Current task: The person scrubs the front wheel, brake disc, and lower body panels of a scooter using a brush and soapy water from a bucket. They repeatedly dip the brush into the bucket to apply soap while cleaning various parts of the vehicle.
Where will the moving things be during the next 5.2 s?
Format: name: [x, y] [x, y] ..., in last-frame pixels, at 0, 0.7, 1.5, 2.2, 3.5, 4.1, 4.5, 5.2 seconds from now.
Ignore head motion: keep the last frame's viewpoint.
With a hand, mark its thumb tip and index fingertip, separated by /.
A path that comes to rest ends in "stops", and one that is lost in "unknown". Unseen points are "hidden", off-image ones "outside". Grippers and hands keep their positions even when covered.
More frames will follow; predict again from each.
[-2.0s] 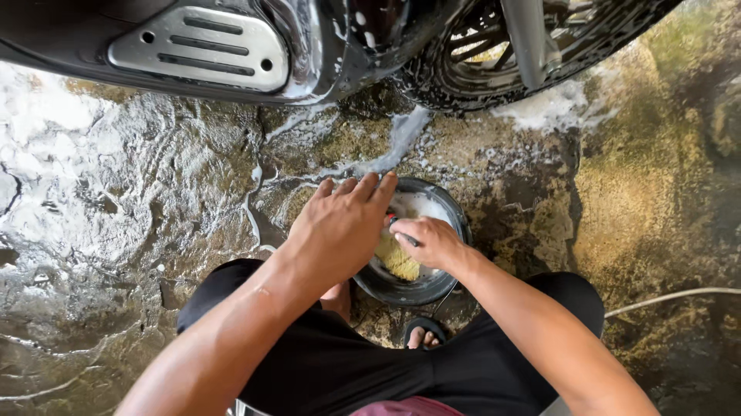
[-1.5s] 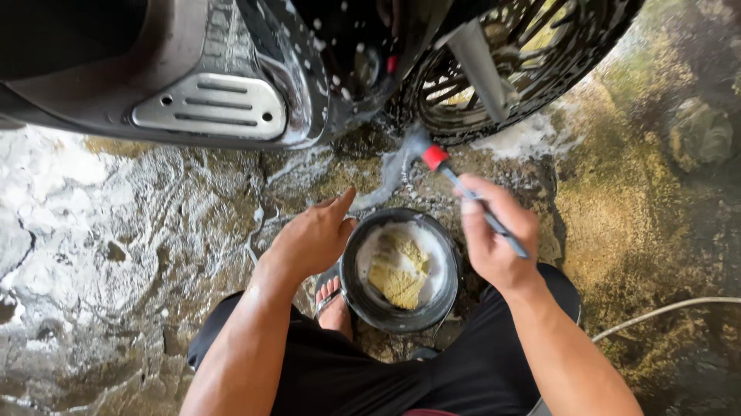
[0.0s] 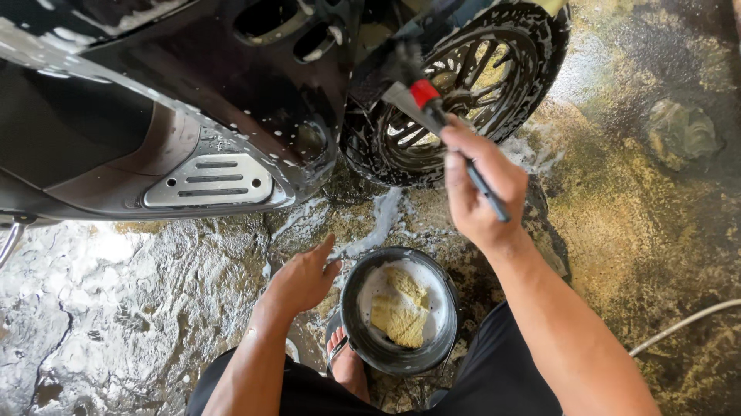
black detailing brush with red collar: [449, 129] [444, 106] [486, 39] [491, 28] [488, 32] [569, 55] [541, 52] [567, 36]
left hand: [338, 266]/[333, 243] [348, 267]/[348, 238] [346, 260]/[348, 226] [346, 256]/[346, 225] [349, 252]/[351, 220] [356, 251]/[358, 219] [372, 250]/[374, 217] [386, 255]/[387, 223]
right hand: [452, 153]/[440, 138] [464, 116]/[457, 109] [503, 62]/[495, 58] [505, 43]/[493, 36] [501, 49]/[496, 41] [580, 70]/[576, 72] [559, 61]/[549, 64] [583, 32]/[575, 29]

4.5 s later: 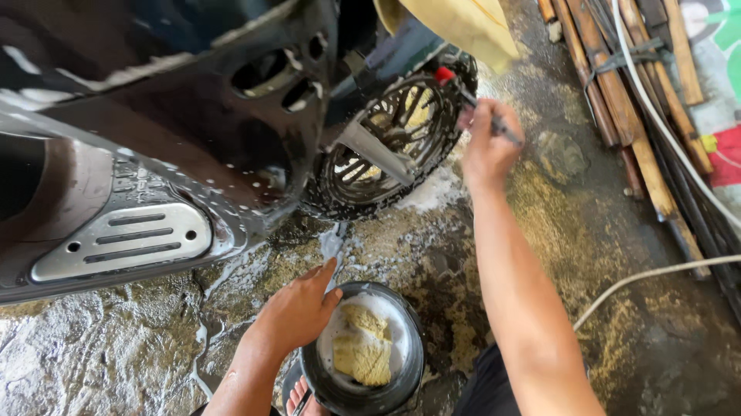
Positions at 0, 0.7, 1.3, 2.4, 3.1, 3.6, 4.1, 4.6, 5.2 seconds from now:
black detailing brush with red collar: [468, 98] [479, 85] [491, 103] [396, 202] [380, 213] [378, 215] [383, 194] [371, 219] [368, 233]
left hand: [339, 291]/[334, 257] [352, 294]/[347, 261] [356, 293]/[352, 259] [334, 300]/[333, 267] [312, 310]/[308, 284] [278, 304]/[254, 277] [253, 271]/[211, 242] [278, 243]/[222, 211] [273, 243]/[246, 225]
right hand: [484, 106]/[475, 108] [491, 82]/[483, 79] [505, 108]/[503, 106] [399, 204]/[395, 203] [383, 215]/[378, 210] [383, 213]/[379, 211] [383, 195]/[377, 191] [378, 217]/[375, 217] [374, 232]/[370, 236]

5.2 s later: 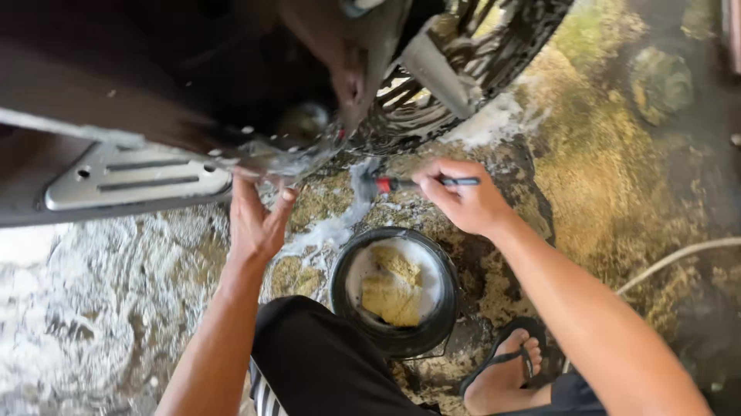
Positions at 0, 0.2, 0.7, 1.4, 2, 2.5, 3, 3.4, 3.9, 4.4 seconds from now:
black detailing brush with red collar: [411, 183] [408, 247] [374, 281] [381, 153] [339, 159] [335, 153] [330, 136] [323, 133] [313, 128] [315, 141]
left hand: [298, 188]/[266, 163] [278, 183]/[263, 154] [237, 169]/[220, 145] [258, 196]/[218, 169] [261, 196]/[236, 164] [253, 206]/[240, 170] [268, 217]/[238, 181] [232, 235]/[214, 207] [242, 219]/[223, 185] [269, 212]/[236, 164]
right hand: [420, 182]/[414, 186] [413, 253]/[403, 258] [371, 291]/[368, 290] [400, 149]/[393, 148] [355, 154]/[351, 158] [353, 144]/[352, 155] [354, 125]/[350, 134] [368, 129]/[361, 130] [337, 128]/[322, 124] [324, 147]/[322, 140]

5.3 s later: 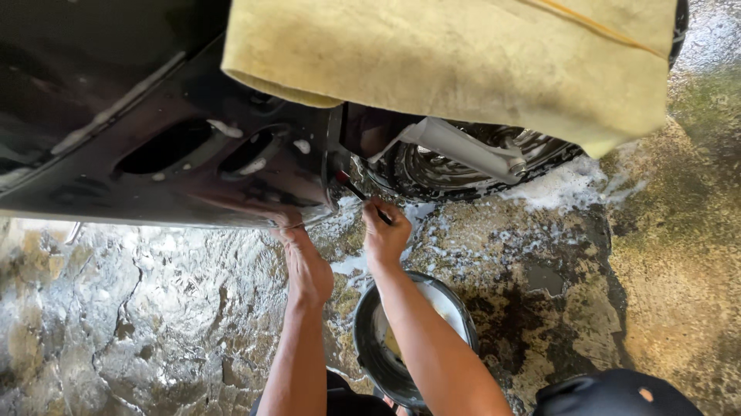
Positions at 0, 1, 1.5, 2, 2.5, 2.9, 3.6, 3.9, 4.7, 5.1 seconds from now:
black detailing brush with red collar: [359, 194] [362, 198] [333, 174] [331, 170] [336, 185] [328, 180] [334, 169] [326, 183] [325, 155] [333, 156]
left hand: [292, 228]/[282, 199] [284, 229]/[287, 203] [280, 231]/[278, 194] [284, 230]/[275, 190] [278, 220]/[294, 188] [281, 227]/[296, 196] [278, 226]/[273, 197] [286, 237]/[273, 201] [282, 218]/[275, 191] [275, 224]/[270, 194]
right hand: [361, 202]/[367, 200] [354, 191]/[351, 191] [337, 181]/[337, 173] [357, 174]/[353, 169] [374, 190]/[369, 186] [364, 189]/[358, 181] [341, 176]/[339, 176] [364, 187]/[359, 181] [332, 161]/[327, 159] [331, 155]/[327, 164]

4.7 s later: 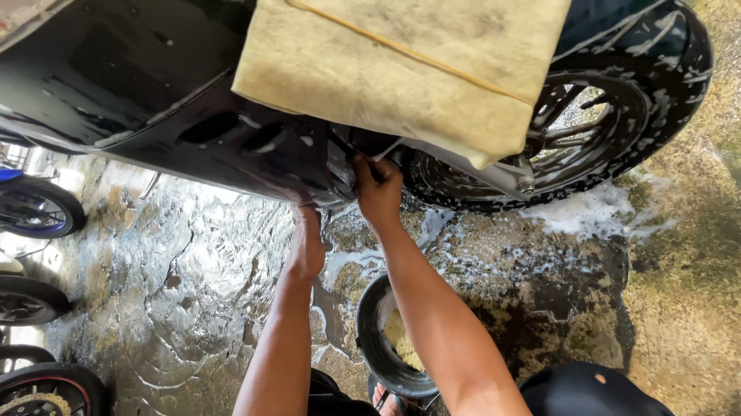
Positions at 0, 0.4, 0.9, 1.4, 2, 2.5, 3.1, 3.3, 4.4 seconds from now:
black detailing brush with red collar: [351, 151] [357, 153] [389, 201] [402, 231] [405, 297] [402, 310] [446, 210] [459, 209] [457, 199]
left hand: [302, 197]/[303, 176] [296, 202]/[299, 178] [304, 206]/[300, 177] [311, 202]/[311, 187] [358, 286]/[349, 266] [355, 318]/[348, 293] [367, 266]/[368, 247] [368, 268]/[370, 247] [356, 263]/[362, 243]
right hand: [356, 157]/[352, 155] [356, 152]/[351, 159] [420, 209]/[414, 204] [424, 234]/[418, 229] [414, 286]/[412, 293] [403, 309]/[402, 307] [447, 224]/[449, 213] [459, 204]/[455, 197] [455, 209]/[452, 201]

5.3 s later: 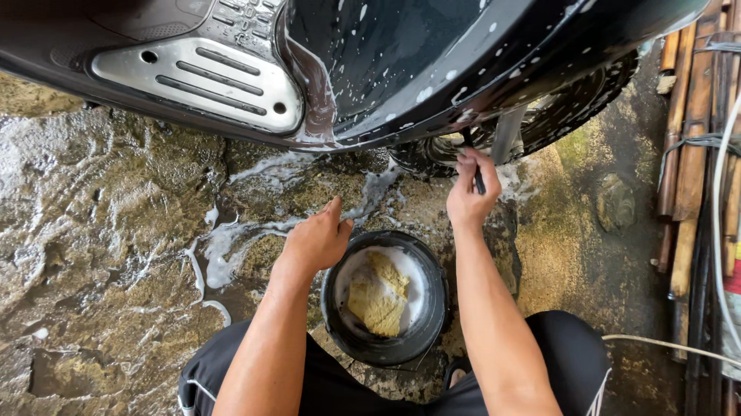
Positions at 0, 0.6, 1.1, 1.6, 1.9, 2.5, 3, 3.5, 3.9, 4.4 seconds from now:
black detailing brush with red collar: [471, 153] [468, 154] [465, 166] [479, 162] [459, 164] [435, 234] [378, 277] [357, 296] [372, 286] [318, 277]
black bucket of soapy water: [384, 297] [384, 297] [384, 297] [384, 297] [384, 297] [384, 297] [386, 292] [389, 293] [379, 292] [308, 281]
left hand: [349, 225]/[338, 204] [351, 223]/[341, 202] [348, 222]/[338, 201] [352, 220]/[339, 200] [346, 226]/[334, 206] [347, 246]/[337, 237] [349, 247]/[344, 239] [345, 252]/[346, 256] [333, 249]/[334, 251] [254, 248]/[260, 251]
right hand: [471, 159]/[465, 152] [464, 146]/[455, 141] [475, 173]/[472, 165] [481, 176]/[477, 167] [461, 171]/[456, 165] [447, 234]/[439, 231] [375, 288]/[370, 280] [349, 310]/[355, 308] [372, 292]/[364, 288] [317, 289]/[311, 280]

